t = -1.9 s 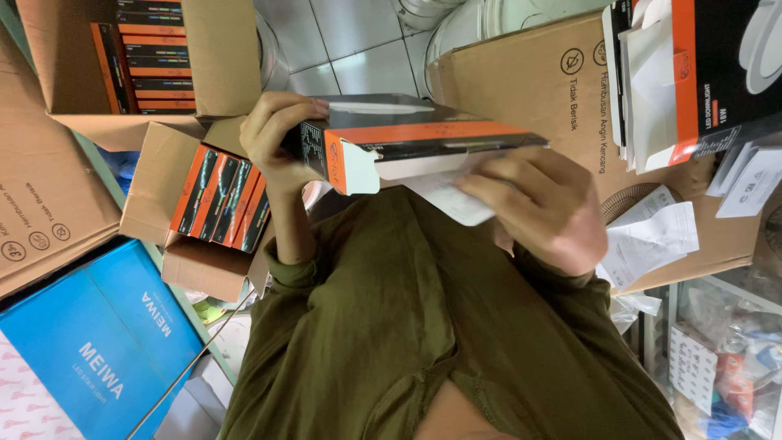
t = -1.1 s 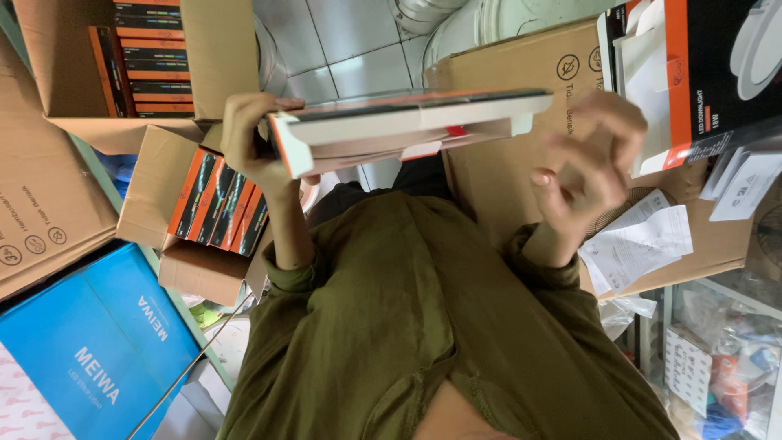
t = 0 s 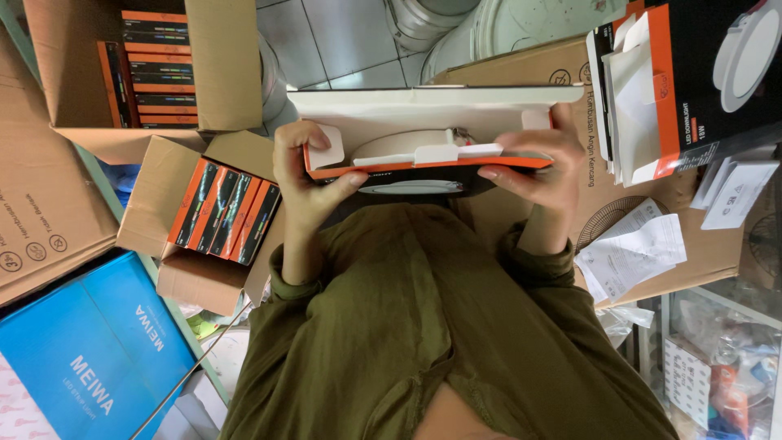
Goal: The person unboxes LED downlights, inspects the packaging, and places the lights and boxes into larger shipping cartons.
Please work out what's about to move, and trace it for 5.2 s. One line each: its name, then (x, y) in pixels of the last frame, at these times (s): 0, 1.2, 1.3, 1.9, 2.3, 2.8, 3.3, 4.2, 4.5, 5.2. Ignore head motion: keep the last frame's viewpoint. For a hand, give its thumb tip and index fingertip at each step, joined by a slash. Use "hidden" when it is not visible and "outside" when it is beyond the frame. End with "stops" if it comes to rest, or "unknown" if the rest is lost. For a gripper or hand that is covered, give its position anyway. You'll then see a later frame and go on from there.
black and orange downlight box: (425, 153) (420, 156) (421, 157) (431, 156) (431, 155) (436, 140) (437, 157) (426, 160) (431, 161) (433, 158)
left hand: (364, 173)/(318, 141) (367, 195)/(376, 176) (368, 194)/(376, 178) (331, 152)/(310, 121) (320, 179)/(345, 142) (347, 158)/(344, 141) (363, 179)/(352, 165) (367, 145)/(357, 139) (372, 148)/(360, 145) (387, 169)/(372, 157)
right hand: (480, 174)/(512, 140) (472, 176)/(509, 149) (473, 177)/(509, 150) (481, 181)/(536, 142) (480, 175)/(550, 133) (468, 147)/(456, 152) (538, 179)/(565, 133) (463, 153)/(457, 142) (459, 174)/(459, 160) (457, 170)/(489, 128)

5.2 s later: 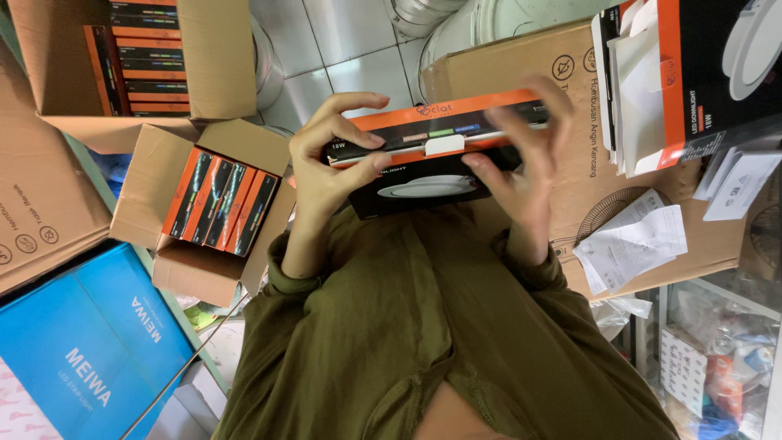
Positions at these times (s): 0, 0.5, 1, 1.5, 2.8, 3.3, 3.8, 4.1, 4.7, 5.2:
black and orange downlight box: (434, 149) (429, 160) (436, 147) (435, 146) (448, 142) (447, 143) (434, 132) (420, 128) (427, 117) (434, 127)
left hand: (387, 160)/(371, 147) (381, 179)/(366, 160) (398, 159)/(380, 134) (399, 157)/(380, 127) (402, 160)/(387, 129) (402, 159)/(389, 135) (388, 157)/(372, 141) (379, 158)/(362, 147) (389, 164)/(368, 156) (392, 173)/(372, 165)
right hand: (459, 162)/(493, 118) (474, 174)/(489, 150) (443, 162)/(448, 145) (442, 167)/(447, 162) (452, 176)/(456, 179) (449, 179)/(455, 192) (435, 166)/(458, 142) (425, 157)/(463, 137) (434, 158)/(464, 133) (451, 171)/(474, 145)

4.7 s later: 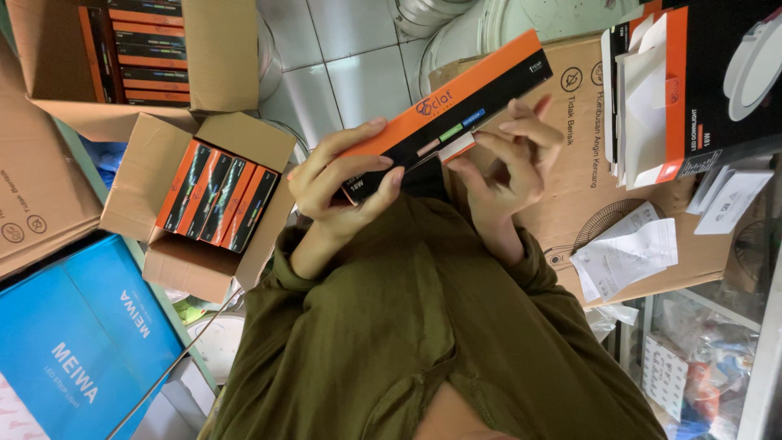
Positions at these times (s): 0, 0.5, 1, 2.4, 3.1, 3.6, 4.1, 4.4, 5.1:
black and orange downlight box: (440, 120) (443, 132) (428, 148) (413, 148) (377, 152) outside outside outside outside
left hand: (401, 164)/(380, 155) (403, 174)/(383, 165) (403, 188)/(385, 178) (368, 189)/(351, 180) (287, 182)/(263, 142) (207, 42)/(158, 32) (193, 17)/outside (199, 21)/(142, 1) (168, 12)/(141, 4)
right hand: (443, 161)/(474, 138) (459, 175)/(482, 151) (448, 169)/(464, 118) (417, 176)/(435, 127) (361, 166)/(349, 118) outside outside outside outside

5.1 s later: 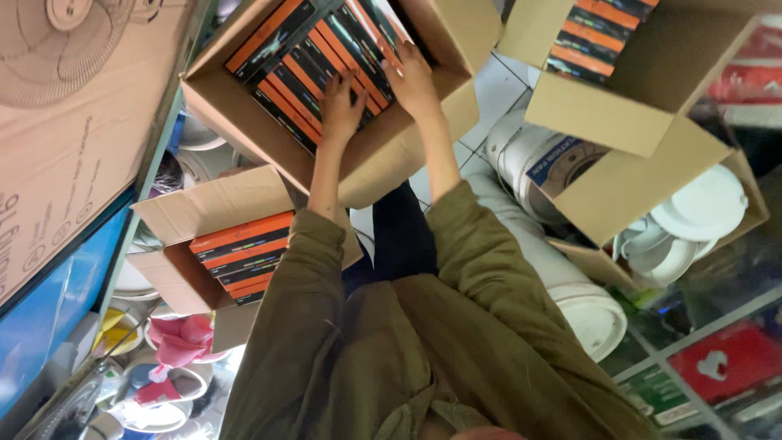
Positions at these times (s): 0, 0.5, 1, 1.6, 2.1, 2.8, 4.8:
black and orange downlight box: (385, 31) (463, 66) stops
black and orange downlight box: outside outside outside outside outside outside (624, 439)
left hand: (369, 93)/(356, 65) (419, 256)/(423, 226) (578, 370)/(594, 356) (643, 320)/(644, 317) (689, 275)/(687, 272) outside unknown
right hand: (367, 38)/outside (518, 267)/(517, 251) outside/(663, 431) outside outside outside outside

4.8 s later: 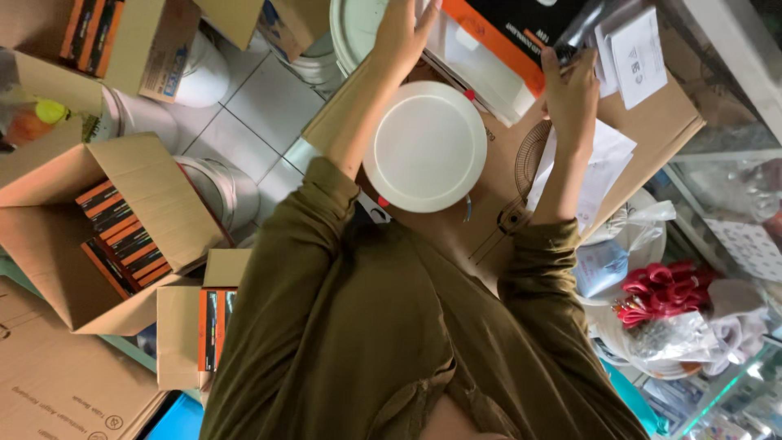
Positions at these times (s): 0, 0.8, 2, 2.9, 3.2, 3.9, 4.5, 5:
black and orange downlight box: (519, 24) (354, 56) (389, 116) (267, 125) (276, 121) (417, 154) (409, 180) (403, 166)
white paper sheet: (596, 159) (596, 159) (596, 159) (540, 147) (511, 197) stops
right hand: (551, 33)/(572, 34) (436, 92)/(441, 72) (473, 74)/outside (586, 136)/(663, 72) (592, 117)/(665, 51) (479, 188)/(490, 112) (476, 248)/(482, 242) (522, 165)/(514, 150)

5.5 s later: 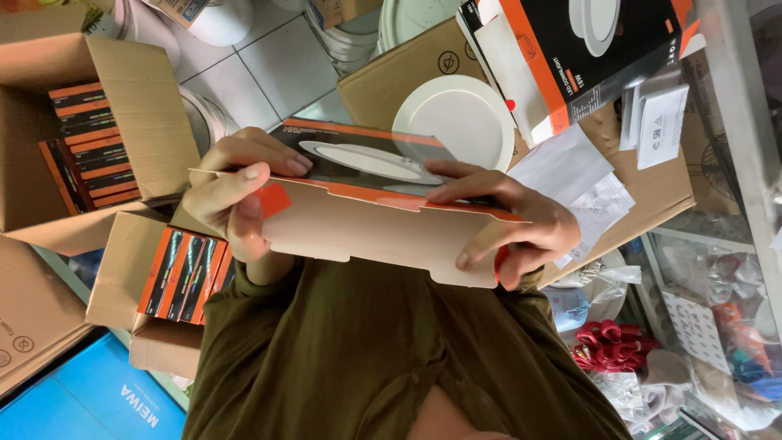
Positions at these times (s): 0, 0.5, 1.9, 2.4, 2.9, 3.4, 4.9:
black and orange downlight box: (373, 189) (366, 170) (416, 174) (417, 174) (409, 172) (429, 167) (407, 138)
left hand: (250, 196)/(260, 167) (249, 244)/(250, 206) (316, 266)/(254, 232) (347, 267)/(303, 237) (327, 278)/(315, 246) (366, 267)/(326, 232) (311, 238)/(296, 221)
right hand: (517, 295)/(467, 262) (537, 264)/(512, 233) (521, 227)/(586, 187) (502, 231)/(549, 197) (527, 242)/(533, 209) (514, 254)/(549, 235) (526, 289)/(508, 251)

